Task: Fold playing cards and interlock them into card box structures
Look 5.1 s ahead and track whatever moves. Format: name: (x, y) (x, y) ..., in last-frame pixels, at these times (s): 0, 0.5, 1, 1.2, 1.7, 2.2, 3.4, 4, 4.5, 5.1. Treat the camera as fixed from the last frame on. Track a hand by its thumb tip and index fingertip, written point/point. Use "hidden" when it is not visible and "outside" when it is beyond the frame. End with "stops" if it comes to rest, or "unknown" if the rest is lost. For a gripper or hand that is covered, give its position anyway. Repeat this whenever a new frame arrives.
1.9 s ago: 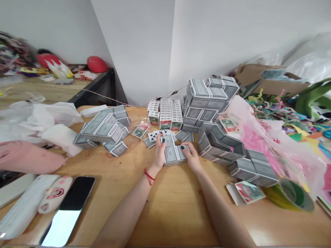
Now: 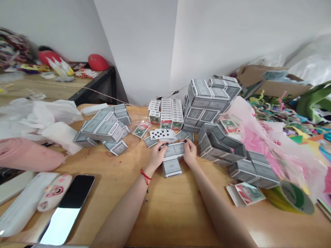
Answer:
L-shaped playing-card box: (173, 156) (171, 156) (175, 152) (175, 151) (172, 153) (175, 154) (179, 156) (179, 151) (179, 134) (167, 143)
left hand: (167, 146)/(170, 145) (169, 143)/(169, 148) (158, 142)/(165, 140) (165, 152)/(164, 145) (144, 142)/(152, 144) (155, 143)/(162, 144) (168, 146)/(171, 144) (168, 146)/(171, 143) (161, 145)/(162, 141) (172, 150)/(172, 142)
right hand: (186, 141)/(181, 144) (183, 144)/(181, 145) (192, 146)/(190, 143) (192, 147)/(189, 144) (187, 148)/(186, 145) (180, 148)/(178, 141) (175, 156)/(180, 139) (179, 164)/(186, 146) (186, 147)/(191, 136) (179, 150)/(176, 143)

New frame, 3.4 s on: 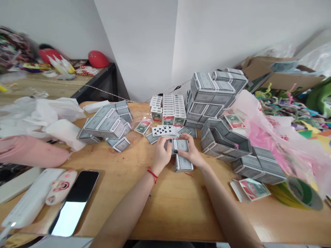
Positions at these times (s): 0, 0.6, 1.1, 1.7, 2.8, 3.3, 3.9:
L-shaped playing-card box: (181, 152) (181, 147) (181, 130) (169, 139) (171, 143) (172, 143) (177, 139)
left hand: (170, 142)/(173, 140) (170, 142)/(173, 139) (163, 141)/(164, 137) (175, 146)/(174, 138) (175, 148)/(173, 141) (177, 148)/(175, 143) (178, 147)/(179, 138)
right hand: (178, 152)/(182, 135) (181, 160)/(188, 142) (188, 142)/(194, 132) (181, 146)/(179, 139) (178, 151)/(177, 146) (179, 152)/(178, 146) (180, 148)/(179, 141)

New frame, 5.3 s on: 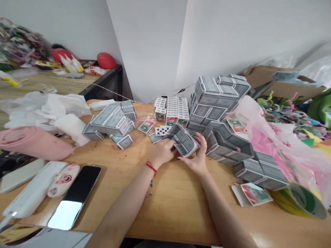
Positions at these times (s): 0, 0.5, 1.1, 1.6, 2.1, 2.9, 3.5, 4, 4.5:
L-shaped playing-card box: (182, 141) (180, 141) (180, 154) (179, 153) (180, 152) (180, 152) (178, 150) (179, 147) (180, 151)
left hand: (175, 149)/(177, 148) (160, 136)/(164, 130) (167, 137)/(174, 143) (158, 136)/(168, 137) (168, 140)/(174, 138) (163, 138)/(166, 133) (170, 142)/(175, 140) (165, 141)/(170, 140) (168, 143)/(171, 141)
right hand: (179, 157)/(199, 136) (194, 146)/(197, 136) (185, 149)/(183, 138) (188, 150)/(186, 140) (186, 149)/(185, 140) (200, 144)/(196, 140) (187, 146)/(187, 135) (189, 149)/(191, 135) unknown

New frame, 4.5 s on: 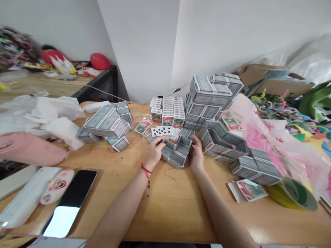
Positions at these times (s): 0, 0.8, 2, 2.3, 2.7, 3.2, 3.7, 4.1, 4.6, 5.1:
L-shaped playing-card box: (177, 152) (178, 172) stops
folded grey-backed card: (185, 132) (185, 132) (177, 137) (177, 136) (176, 137) (175, 137) (175, 137) (178, 138) (179, 142) (177, 143)
black-suit playing card: hidden (167, 131) (167, 131) (167, 133) (166, 133) (165, 133) (166, 133) (169, 134) (169, 137) (168, 138)
left hand: (165, 143)/(168, 141) (159, 137)/(159, 130) (157, 137)/(163, 128) (157, 137)/(163, 129) (157, 137)/(162, 129) (157, 137)/(161, 129) (158, 137)/(163, 130) (161, 138)/(168, 133) (162, 138)/(162, 127) (165, 137)/(165, 138)

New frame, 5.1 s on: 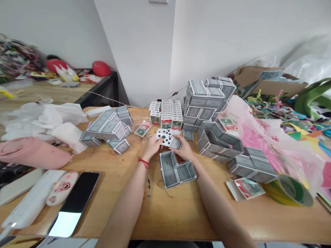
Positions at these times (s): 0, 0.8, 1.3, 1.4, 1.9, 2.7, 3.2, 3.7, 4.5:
folded grey-backed card: (175, 144) (176, 144) (177, 144) (176, 144) (177, 144) (175, 143) (180, 138) stops
folded grey-backed card: (149, 137) (149, 137) (149, 137) (149, 137) (149, 137) (149, 137) (153, 138) (151, 135) (160, 135)
black-suit playing card: (168, 140) (168, 141) (168, 141) (168, 141) (169, 141) (170, 141) (173, 135) stops
left hand: (165, 138)/(164, 139) (164, 139)/(164, 140) (165, 140)/(164, 141) (165, 140)/(163, 142) (165, 138)/(164, 142) (169, 142)/(167, 143) (155, 140)/(153, 135) (152, 136)/(150, 134) (156, 132)/(158, 137)
right hand: (170, 149)/(173, 137) (172, 150)/(173, 138) (171, 149)/(174, 138) (172, 149)/(174, 139) (172, 149)/(174, 139) (171, 148)/(174, 136) (179, 138)/(182, 136) stops

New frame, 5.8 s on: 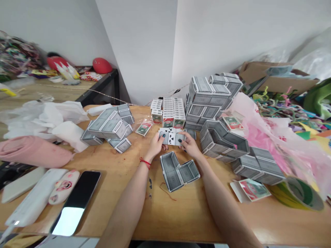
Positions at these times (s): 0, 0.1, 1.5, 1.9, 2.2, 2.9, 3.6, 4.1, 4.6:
folded grey-backed card: (179, 140) (179, 140) (180, 139) (181, 138) (180, 139) (177, 141) (169, 131) (168, 131) (165, 128)
folded grey-backed card: (164, 138) (164, 138) (168, 138) (169, 137) (170, 137) (165, 137) (157, 134) (157, 136) (157, 136)
left hand: (166, 135)/(164, 137) (166, 136)/(164, 137) (172, 140)/(168, 138) (173, 141)/(169, 139) (173, 141)/(168, 140) (160, 132)/(164, 129) (162, 134)/(156, 128) (159, 134)/(155, 131) (157, 132)/(156, 129)
right hand: (179, 141)/(179, 135) (179, 141)/(179, 135) (179, 140)/(180, 135) (181, 139)/(182, 134) (180, 139)/(180, 134) (176, 142)/(179, 133) (184, 136)/(181, 135) (174, 143)/(169, 136) (178, 141)/(170, 137)

